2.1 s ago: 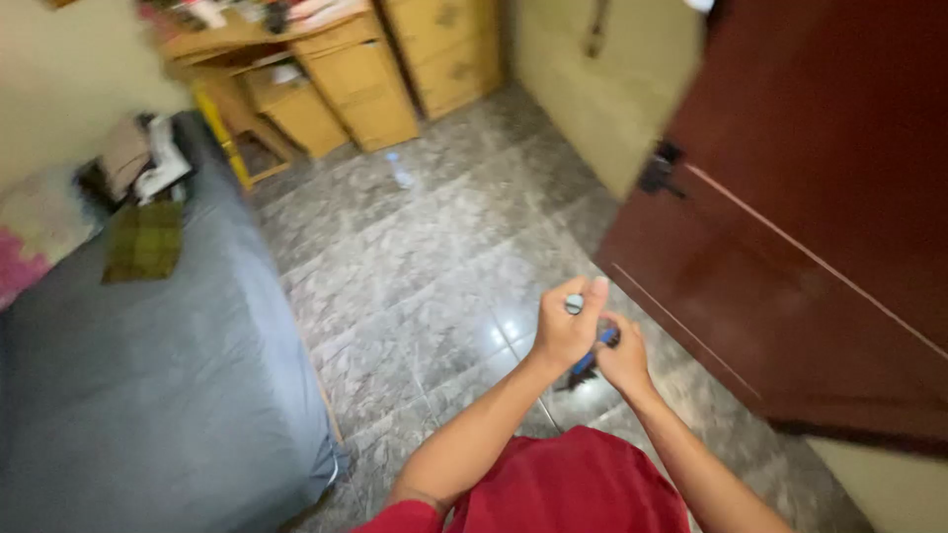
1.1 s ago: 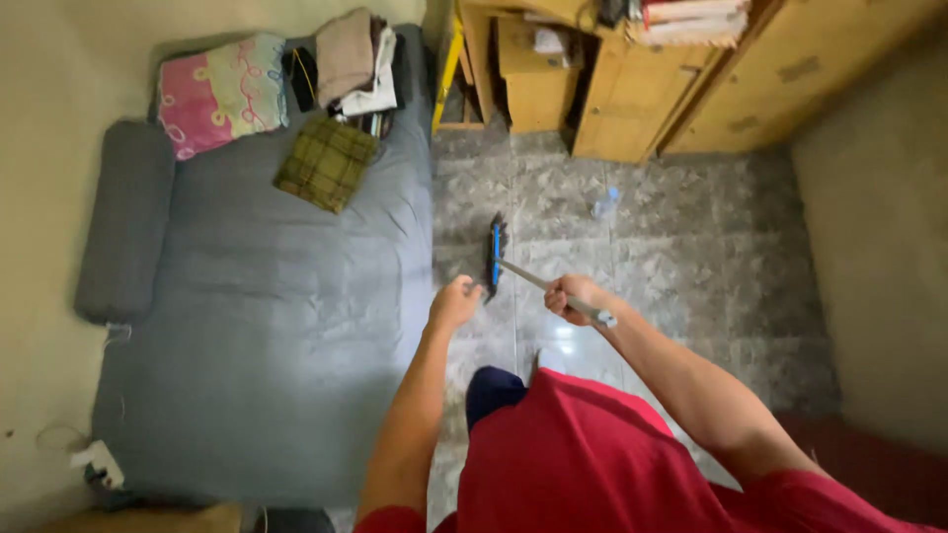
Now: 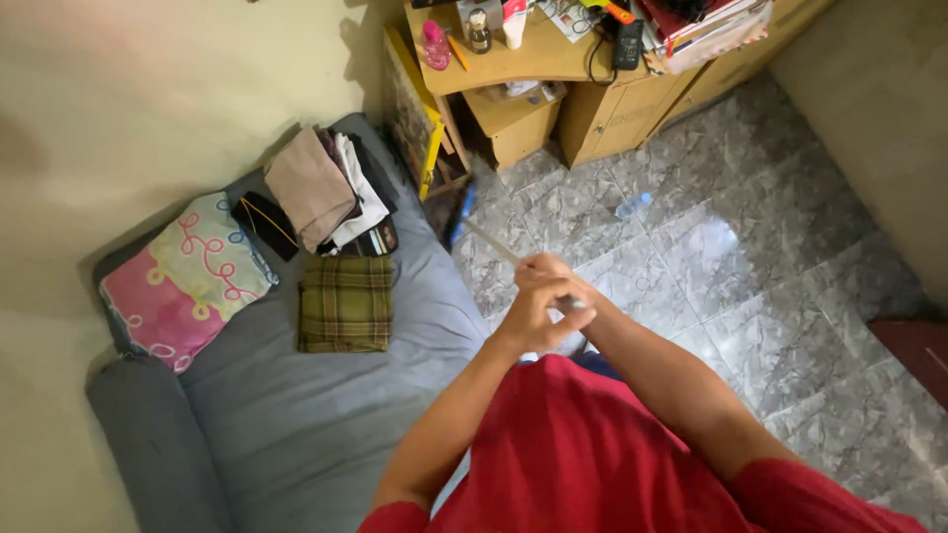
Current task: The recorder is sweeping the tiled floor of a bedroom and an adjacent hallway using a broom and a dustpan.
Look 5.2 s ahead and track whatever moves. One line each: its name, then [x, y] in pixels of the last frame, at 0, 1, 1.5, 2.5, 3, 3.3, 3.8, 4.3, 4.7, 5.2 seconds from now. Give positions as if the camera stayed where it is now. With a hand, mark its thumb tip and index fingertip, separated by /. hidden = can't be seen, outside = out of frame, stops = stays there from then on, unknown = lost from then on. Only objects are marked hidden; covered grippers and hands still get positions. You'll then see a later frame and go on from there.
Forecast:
blue broom with grey handle: [489, 240] [578, 240] [522, 229] [567, 308] [558, 380] [616, 353] [581, 361] [711, 322] [735, 290] [732, 200]
left hand: [587, 310]/[586, 299] [590, 287]/[585, 286] [617, 305]/[601, 308] [643, 341]/[620, 348] [687, 421]/[670, 425] [667, 412]/[651, 418] [696, 425]/[674, 427] [759, 400]/[733, 401] [760, 331]/[741, 328] [763, 293]/[734, 282]
right hand: [523, 273]/[525, 280] [554, 274]/[551, 267] [567, 284]/[549, 272] [576, 319]/[561, 318] [608, 373]/[596, 365] [598, 367]/[586, 364] [647, 364]/[635, 378] [661, 314]/[649, 320] [703, 284]/[682, 280] [714, 261]/[704, 241]

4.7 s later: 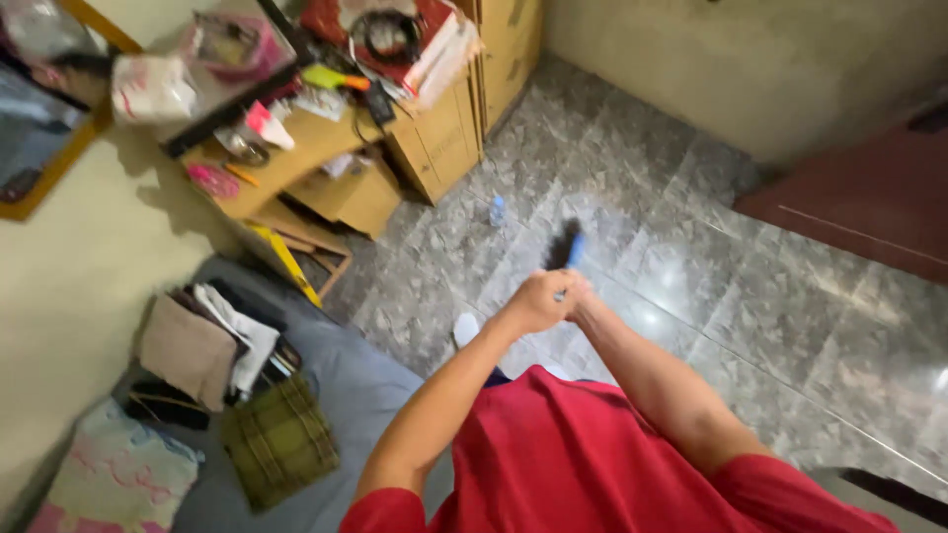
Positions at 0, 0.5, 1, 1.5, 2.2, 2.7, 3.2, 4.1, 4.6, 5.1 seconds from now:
blue broom with grey handle: [573, 258] [521, 190] [575, 187] [551, 195] [542, 149] [488, 167] [436, 174] [438, 159] [548, 143] [635, 188]
clear plastic bottle with blue cap: [496, 212] [496, 212] [496, 212] [503, 208] [480, 194] [345, 121] [306, 115] [299, 119] stops
left hand: [586, 291]/[576, 294] [562, 262]/[541, 262] [524, 184]/[523, 163] [510, 219]/[510, 205] [483, 191]/[479, 176] [325, 100]/[305, 74] [288, 90]/[264, 63] [498, 232]/[483, 225] [567, 171]/[554, 173] [631, 184]/[617, 189]
right hand: [562, 260]/[546, 265] [545, 242]/[534, 228] [554, 226]/[554, 229] [536, 229]/[537, 235] [525, 204]/[519, 213] [488, 171]/[496, 170] [436, 140]/[430, 135] [463, 196]/[455, 206] [552, 192]/[548, 195] [596, 218]/[594, 221]

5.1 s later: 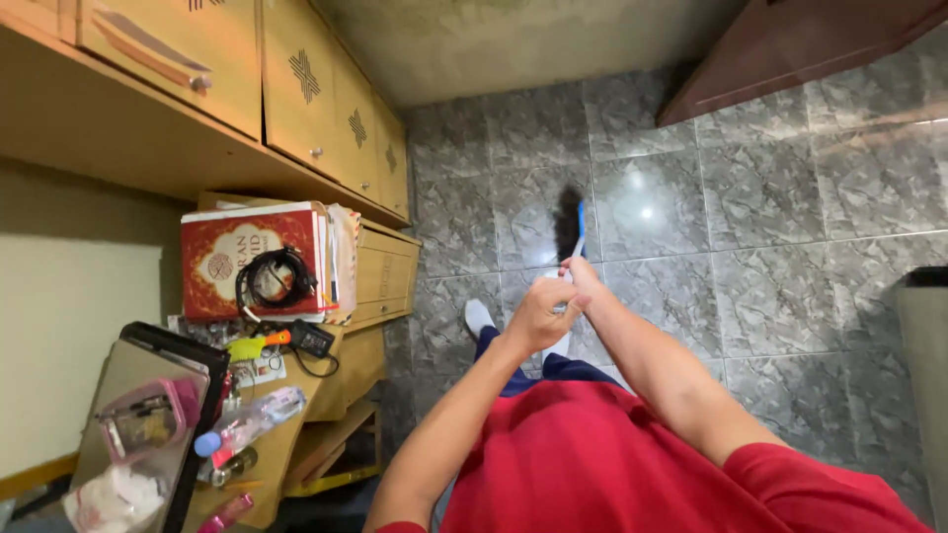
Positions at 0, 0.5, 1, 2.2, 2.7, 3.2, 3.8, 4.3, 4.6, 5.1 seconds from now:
blue broom with grey handle: [579, 244] [435, 203] [433, 140] [563, 38] outside outside [586, 15] outside [715, 120] [735, 177]
left hand: [587, 300]/[577, 307] [530, 227]/[513, 230] [441, 143]/[429, 164] [586, 40]/[561, 54] outside outside [585, 0]/[565, 10] [694, 42]/[668, 39] [699, 93]/[677, 88] [753, 121]/[744, 97]
right hand: [559, 261]/[559, 267] [528, 220]/[480, 218] [476, 181]/[464, 199] [536, 83]/[525, 89] outside [509, 77]/[506, 77] [599, 72]/[587, 72] [687, 76]/[667, 72] [660, 141]/[653, 141] [694, 189]/[697, 176]

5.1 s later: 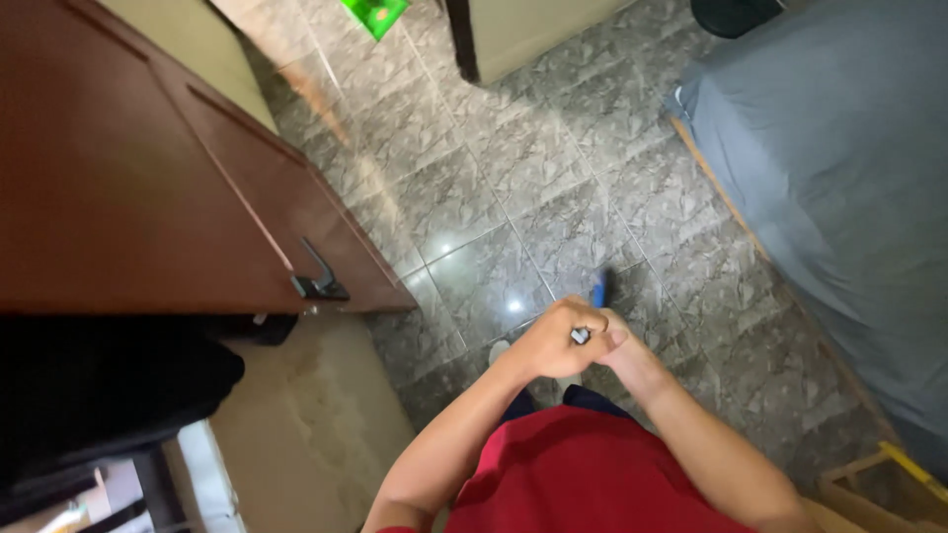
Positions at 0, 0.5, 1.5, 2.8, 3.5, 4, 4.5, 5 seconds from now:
blue broom with grey handle: [598, 296] [536, 236] [725, 226] [648, 69] [687, 7] outside outside outside
left hand: [615, 336]/[581, 343] [634, 338]/[615, 336] [621, 200]/[615, 193] [746, 77]/[722, 100] outside/[782, 6] outside outside outside
right hand: [575, 303]/[565, 306] [549, 280]/[555, 264] [738, 257]/[745, 279] [693, 92]/[656, 110] [718, 48]/[689, 53] [678, 55]/[657, 73] outside outside

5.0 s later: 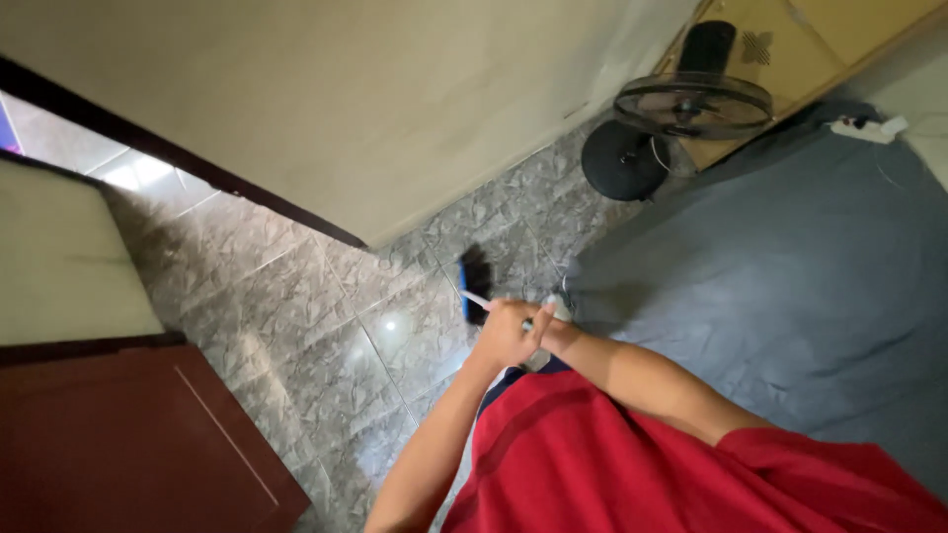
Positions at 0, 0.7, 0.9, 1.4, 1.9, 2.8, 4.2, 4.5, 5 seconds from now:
blue broom with grey handle: [476, 299] [627, 200] [589, 197] [605, 172] [610, 154] [579, 180] [418, 302] [394, 317] [423, 485]
left hand: [552, 310]/[545, 323] [672, 234]/[654, 251] [709, 204]/[689, 219] [644, 186]/[638, 209] [666, 175]/[663, 188] [590, 220]/[582, 240] [467, 281]/[468, 297] [480, 290]/[477, 302] [398, 429]/[428, 445]
right hand: [522, 312]/[502, 305] [639, 238]/[608, 231] [645, 208]/[606, 214] [592, 212]/[580, 221] [605, 206]/[586, 206] [545, 215]/[542, 224] [444, 286]/[435, 297] [432, 302]/[433, 311] [437, 437]/[444, 447]

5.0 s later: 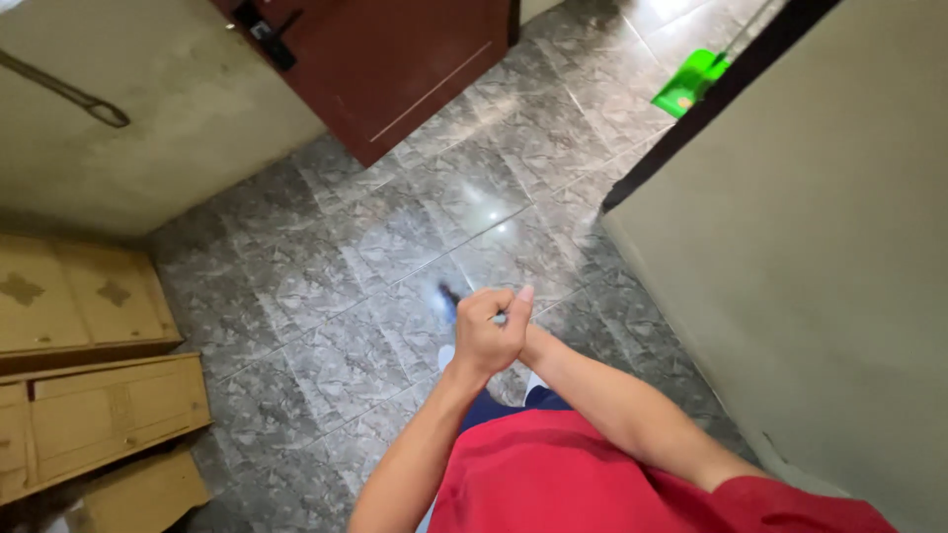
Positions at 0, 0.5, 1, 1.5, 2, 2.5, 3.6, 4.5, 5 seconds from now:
blue broom with grey handle: [452, 303] [456, 263] [287, 305] [389, 185] [379, 152] [219, 90] [308, 165] [435, 226] [426, 233]
dark red-brown door: [385, 59] [385, 59] [385, 59] [385, 59] [385, 59] [385, 59] outside outside [627, 15]
left hand: [528, 292]/[509, 318] [436, 314]/[436, 325] [392, 289]/[386, 305] [355, 205]/[351, 224] [356, 161]/[350, 173] [256, 65]/[249, 81] outside [576, 43]/[549, 33] [428, 51]/[449, 110]
right hand: [481, 310]/[466, 314] [451, 280]/[455, 292] [381, 281]/[327, 303] [394, 218]/[394, 226] [394, 180]/[392, 188] [308, 112]/[290, 115] [333, 134]/[327, 129] [467, 216]/[468, 232] [450, 200]/[448, 206]

